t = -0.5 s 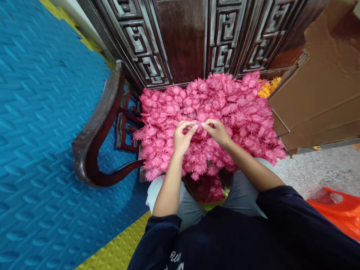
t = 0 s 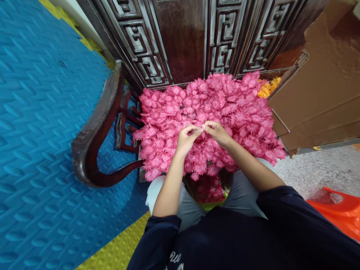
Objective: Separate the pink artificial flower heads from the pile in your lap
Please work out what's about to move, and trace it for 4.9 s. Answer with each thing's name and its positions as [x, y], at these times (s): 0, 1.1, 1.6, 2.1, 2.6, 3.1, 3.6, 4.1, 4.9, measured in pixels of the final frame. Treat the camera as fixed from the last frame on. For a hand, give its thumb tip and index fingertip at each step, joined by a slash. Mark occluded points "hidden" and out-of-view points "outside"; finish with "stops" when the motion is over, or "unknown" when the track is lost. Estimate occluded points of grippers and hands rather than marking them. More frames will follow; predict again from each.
pink artificial flower head stack: [200, 126] [193, 125] [202, 120] [199, 126] [198, 125] [201, 122] [204, 127] stops
left hand: [204, 129]/[201, 130] [186, 123]/[185, 125] [165, 121]/[164, 125] [179, 123]/[176, 125] [198, 126]/[194, 123] [196, 125]/[193, 122] [200, 128]/[201, 132] [200, 129]/[198, 129] [203, 128]/[199, 126]
right hand: [199, 126]/[206, 132] [198, 128]/[200, 131] [205, 122]/[207, 126] [203, 125]/[203, 127] [200, 128]/[201, 130] [207, 115]/[205, 123] [205, 121]/[203, 122] [201, 125]/[201, 125] [204, 122]/[206, 122]

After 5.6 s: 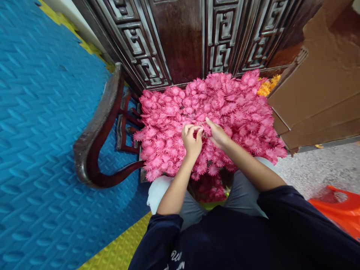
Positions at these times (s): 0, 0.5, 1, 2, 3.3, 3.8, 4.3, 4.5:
pink artificial flower head stack: [206, 130] [216, 123] [198, 126] [201, 122] [197, 129] [196, 126] [193, 127] [194, 129]
left hand: [201, 128]/[201, 130] [187, 128]/[189, 130] [196, 124]/[194, 128] [179, 125]/[179, 126] [198, 127]/[196, 130] [199, 125]/[191, 132] [193, 123]/[187, 131] [194, 123]/[191, 128]
right hand: [204, 116]/[202, 125] [216, 108]/[213, 119] [196, 130]/[199, 128] [204, 122]/[211, 120] [197, 128]/[200, 130] [197, 126]/[202, 127] [195, 131]/[194, 130] [195, 129]/[195, 128]

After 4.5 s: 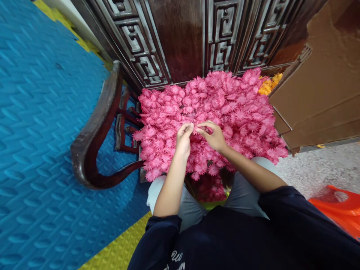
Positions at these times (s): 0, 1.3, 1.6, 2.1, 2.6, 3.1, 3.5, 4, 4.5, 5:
pink artificial flower head stack: [194, 128] [203, 118] [206, 117] [202, 122] [214, 129] [219, 141] [218, 141] [205, 142] [208, 132] [204, 134]
left hand: [195, 122]/[192, 128] [164, 120]/[168, 126] [171, 117]/[172, 125] [189, 121]/[185, 118] [219, 134]/[218, 135] [219, 142]/[217, 146] [213, 138]/[210, 143] [196, 140]/[197, 143] [179, 131]/[174, 128] [204, 137]/[201, 131]
right hand: [195, 129]/[195, 128] [207, 119]/[207, 121] [209, 117]/[211, 119] [206, 114]/[204, 120] [224, 116]/[199, 117] [222, 130]/[203, 126] [223, 121]/[203, 130] [201, 144]/[200, 139] [210, 125]/[210, 126] [205, 126]/[204, 133]

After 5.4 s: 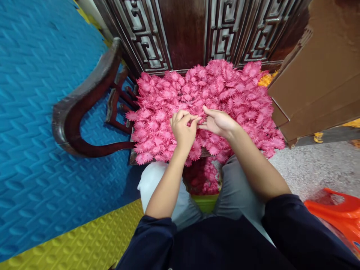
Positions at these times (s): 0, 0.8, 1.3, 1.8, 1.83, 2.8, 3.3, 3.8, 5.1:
pink artificial flower head stack: [200, 115] [200, 114] [202, 113] [210, 103] [209, 102] [201, 113] [203, 110] [196, 111] [198, 110]
left hand: [199, 117]/[197, 119] [188, 111]/[184, 102] [202, 115]/[200, 117] [173, 108]/[175, 110] [171, 106]/[173, 109] [200, 114]/[198, 115] [201, 111]/[196, 115] [189, 108]/[188, 112] [196, 110]/[193, 112]
right hand: [201, 108]/[199, 112] [205, 107]/[202, 107] [205, 105]/[204, 107] [214, 101]/[211, 105] [213, 100]/[211, 104] [203, 107]/[202, 110] [207, 106]/[205, 109] [198, 102]/[195, 109] [199, 104]/[200, 109]

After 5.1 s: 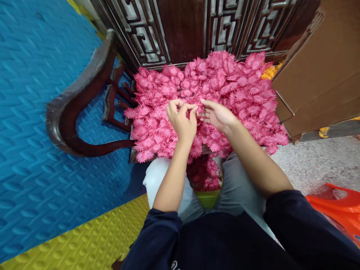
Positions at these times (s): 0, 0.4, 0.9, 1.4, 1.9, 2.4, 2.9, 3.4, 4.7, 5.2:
pink artificial flower head stack: [198, 106] [202, 101] [197, 110] [207, 99] [199, 105] [202, 105] [199, 105] stops
left hand: [196, 105]/[194, 108] [165, 101]/[163, 99] [195, 110]/[195, 110] [170, 99]/[174, 101] [198, 108]/[195, 105] [198, 104]/[194, 108] [200, 107]/[196, 106] [201, 107]/[195, 113] [199, 107]/[198, 111] [168, 100]/[165, 94]
right hand: [200, 100]/[200, 105] [207, 98]/[207, 102] [198, 102]/[199, 112] [213, 101]/[210, 102] [200, 100]/[201, 107] [207, 102]/[206, 105] [201, 96]/[201, 104] [202, 99]/[204, 105] [205, 105]/[204, 107] [205, 101]/[204, 103]

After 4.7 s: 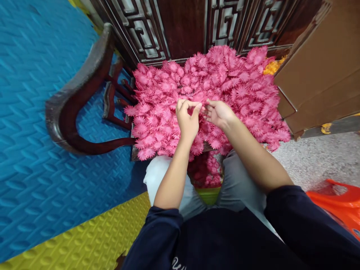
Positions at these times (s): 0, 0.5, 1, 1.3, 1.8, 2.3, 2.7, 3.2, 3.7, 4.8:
pink artificial flower head stack: [200, 101] [200, 104] [197, 106] [202, 98] [196, 105] [197, 104] [198, 102] [204, 97] [198, 104] [208, 97]
left hand: [200, 103]/[200, 107] [169, 96]/[165, 91] [196, 104]/[192, 107] [172, 96]/[174, 101] [196, 107]/[193, 105] [196, 105]/[193, 103] [196, 105]/[195, 108] [182, 98]/[180, 103] [196, 108]/[193, 105] [189, 100]/[189, 105]
right hand: [206, 102]/[205, 104] [206, 97]/[206, 100] [199, 100]/[199, 105] [208, 97]/[208, 101] [197, 98]/[197, 103] [199, 97]/[197, 101] [200, 97]/[201, 102] [212, 96]/[211, 100] [197, 96]/[198, 101] [212, 96]/[211, 98]

